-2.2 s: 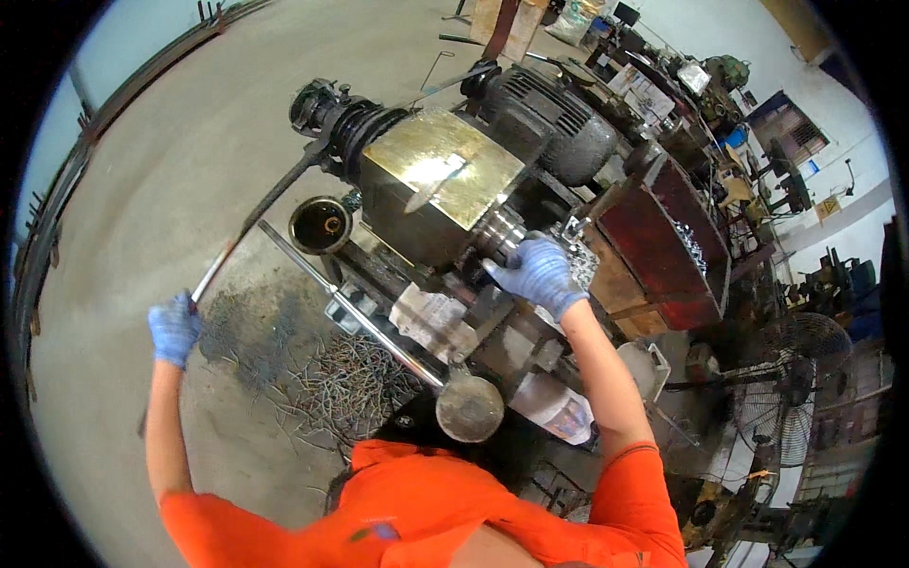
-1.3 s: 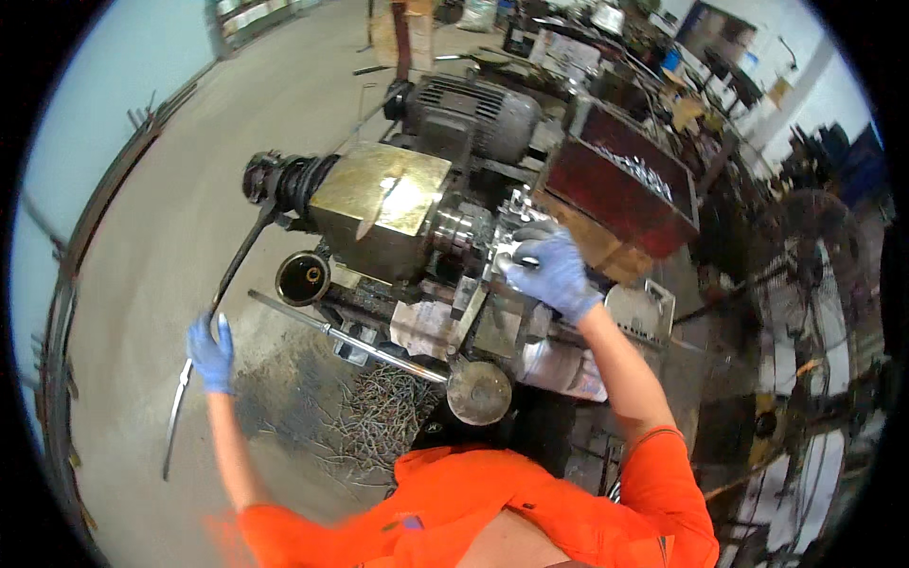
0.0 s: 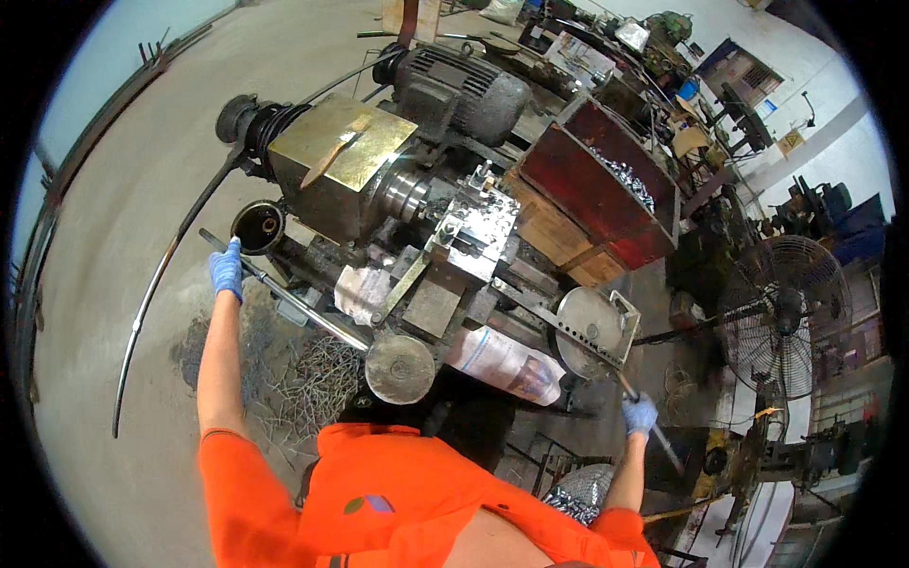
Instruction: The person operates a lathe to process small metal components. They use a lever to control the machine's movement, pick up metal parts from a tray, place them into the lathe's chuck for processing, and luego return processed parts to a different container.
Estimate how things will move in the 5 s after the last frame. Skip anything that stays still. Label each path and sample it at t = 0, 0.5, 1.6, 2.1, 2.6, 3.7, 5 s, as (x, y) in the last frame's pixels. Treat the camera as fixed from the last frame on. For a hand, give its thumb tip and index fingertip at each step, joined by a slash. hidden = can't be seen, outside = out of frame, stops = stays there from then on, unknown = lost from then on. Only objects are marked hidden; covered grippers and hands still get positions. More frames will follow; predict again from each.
steel feed lever on large disc: (645, 415) (613, 445) (610, 442) (610, 442) (608, 443) (606, 442) (602, 449)
right hand: (626, 395)/(636, 400) (611, 500)/(620, 506) (610, 500)/(615, 504) (602, 501)/(613, 507) (607, 503)/(612, 510) (602, 506)/(609, 512) (596, 510)/(602, 516)

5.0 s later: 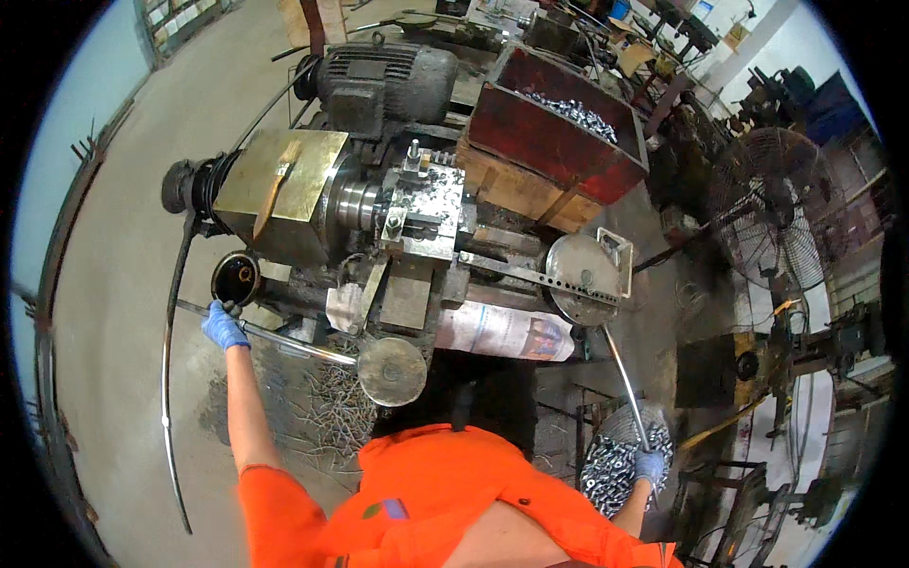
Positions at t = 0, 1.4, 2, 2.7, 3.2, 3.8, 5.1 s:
steel feed lever on large disc: (629, 390) (626, 403) (637, 366) (666, 311) stops
small metal component: hidden hidden hidden (377, 209) (377, 209) (395, 200) (370, 208)
left hand: (216, 298)/(219, 299) (215, 298)/(220, 299) (212, 303)/(217, 303) (259, 330)/(255, 331) (298, 341)/(291, 345) (243, 356)/(239, 352) (170, 359)/(175, 375)
right hand: (641, 452)/(649, 456) (633, 459)/(643, 461) (639, 384)/(651, 379) (618, 347)/(640, 342) (607, 357)/(615, 358) (390, 198)/(415, 196) (348, 230)/(377, 214)

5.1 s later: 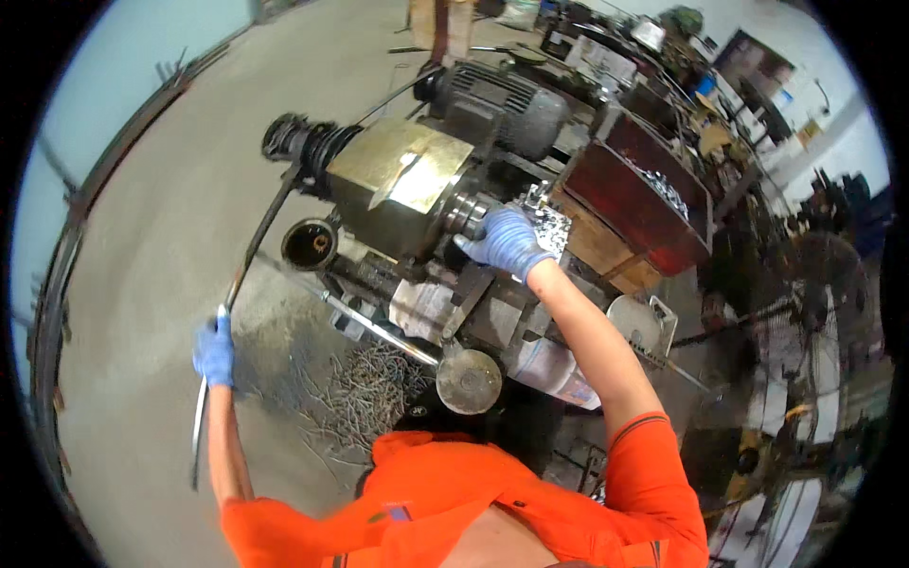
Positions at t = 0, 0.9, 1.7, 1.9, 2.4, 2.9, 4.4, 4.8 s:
long curved clamping lever: (234, 288) (258, 314) (252, 300) stops
wooden-handled brush: (396, 176) (396, 176) (394, 191) (359, 180) (472, 235) (462, 251) (399, 179) (399, 179)
small metal component: (480, 227) (485, 233) (602, 318) (627, 337) (605, 375) (619, 391) hidden hidden
left hand: (224, 308)/(221, 325) (261, 329)/(250, 333) (385, 209)/(376, 188) (357, 197)/(350, 187) (464, 248)/(462, 235) (459, 259)/(455, 250) (359, 234)/(353, 216) (369, 250)/(360, 233)
right hand: (460, 242)/(487, 235) (465, 240)/(499, 242) (612, 317)/(621, 305) (613, 334)/(618, 324) (593, 371)/(598, 362) (605, 386)/(610, 377) (602, 494)/(607, 498) (621, 485)/(626, 488)

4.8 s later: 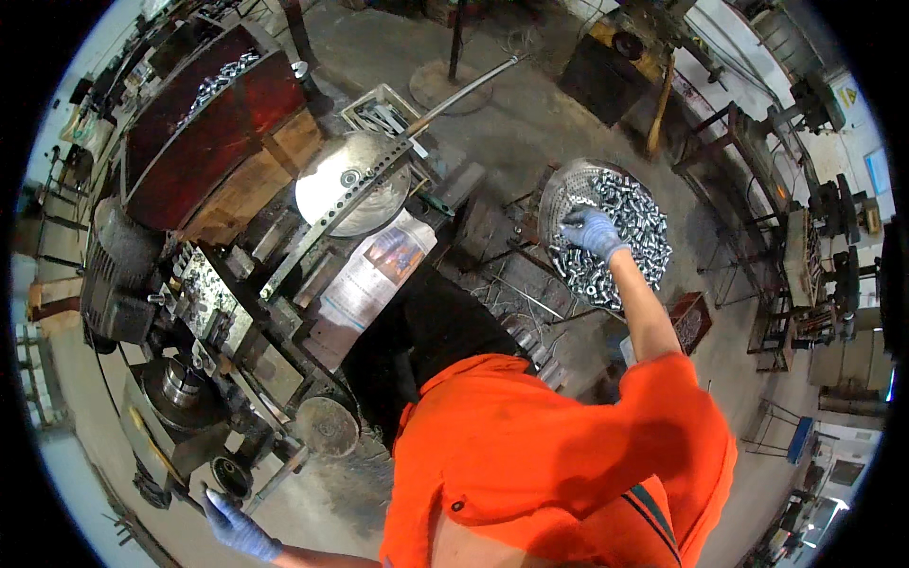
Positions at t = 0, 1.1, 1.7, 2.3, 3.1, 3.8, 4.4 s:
lathe tool carriage block: (210, 301) (210, 301) (210, 301) (210, 301) (210, 301) (210, 301) (246, 268)
small metal component: (571, 223) (322, 330) (221, 321) hidden hidden (215, 329) (215, 329)
left hand: (211, 489)/(203, 481) (276, 383)/(292, 381) (289, 560)/(287, 563) (307, 554)/(308, 560) outside (300, 458)/(298, 458) (276, 500)/(278, 499)
right hand: (557, 232)/(566, 222) (305, 420)/(294, 405) (210, 383)/(212, 355) (201, 404)/(195, 366) (204, 399)/(209, 365) (306, 218)/(317, 198) (491, 102)/(493, 81)

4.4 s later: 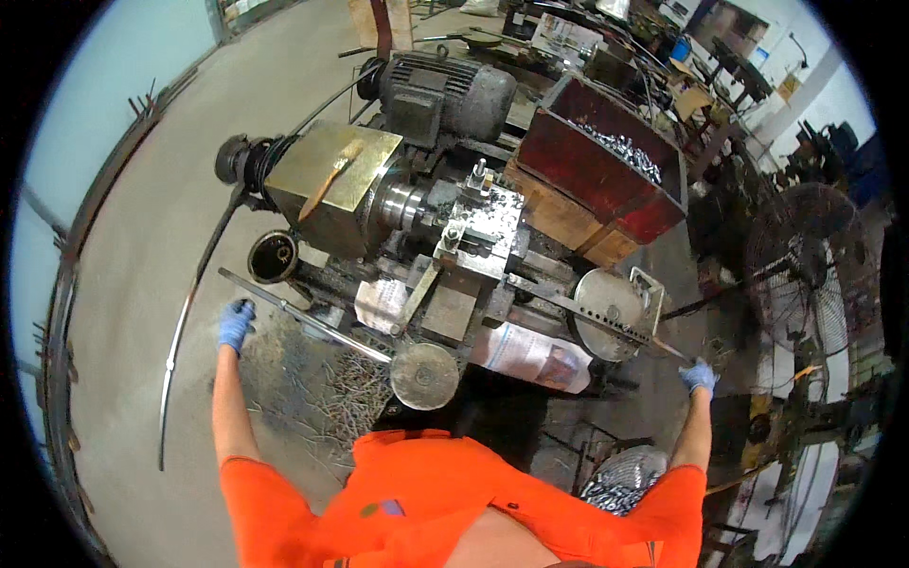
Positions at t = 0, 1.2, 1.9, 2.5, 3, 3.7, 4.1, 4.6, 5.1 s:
steel feed lever on large disc: (685, 361) (650, 427) (646, 426) (645, 426) (644, 426) (640, 431) stops
left hand: (254, 304)/(253, 304) (254, 273)/(255, 274) (253, 272)/(254, 271) (254, 271)/(255, 271) (254, 270)/(255, 271) (251, 270)/(255, 271) stops
right hand: (683, 371)/(697, 363) (651, 490)/(660, 493) (648, 485)/(660, 488) (647, 492)/(656, 498) (648, 495)/(656, 499) (641, 500)/(650, 505) (636, 500)/(646, 505) stops

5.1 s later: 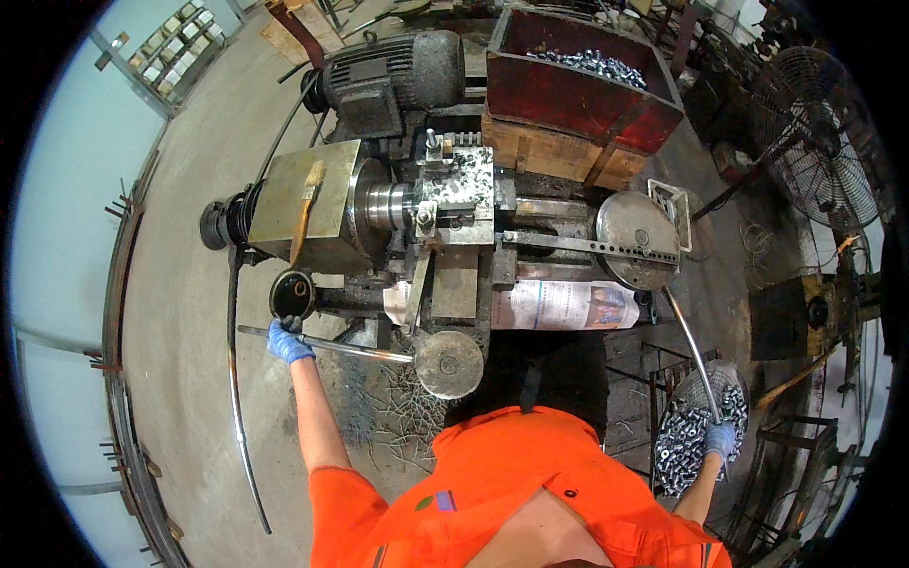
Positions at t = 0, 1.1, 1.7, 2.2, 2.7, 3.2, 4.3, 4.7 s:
steel feed lever on large disc: (697, 356) (697, 359) (738, 285) (724, 238) stops
lathe tool carriage block: (456, 196) (460, 194) (447, 195) (427, 204) stops
left hand: (275, 319)/(282, 316) (274, 319)/(281, 317) (284, 321)/(289, 320) (291, 337)/(298, 337) (372, 340)/(363, 340) (369, 345)/(363, 345) (288, 363)/(284, 355) (219, 381)/(221, 381)
right hand: (711, 423)/(720, 429) (708, 421)/(719, 420) (726, 276)/(739, 272) (702, 267)/(713, 263) (552, 277)/(557, 277) (437, 255)/(442, 262) (403, 186)/(423, 187) (388, 227)/(411, 217)

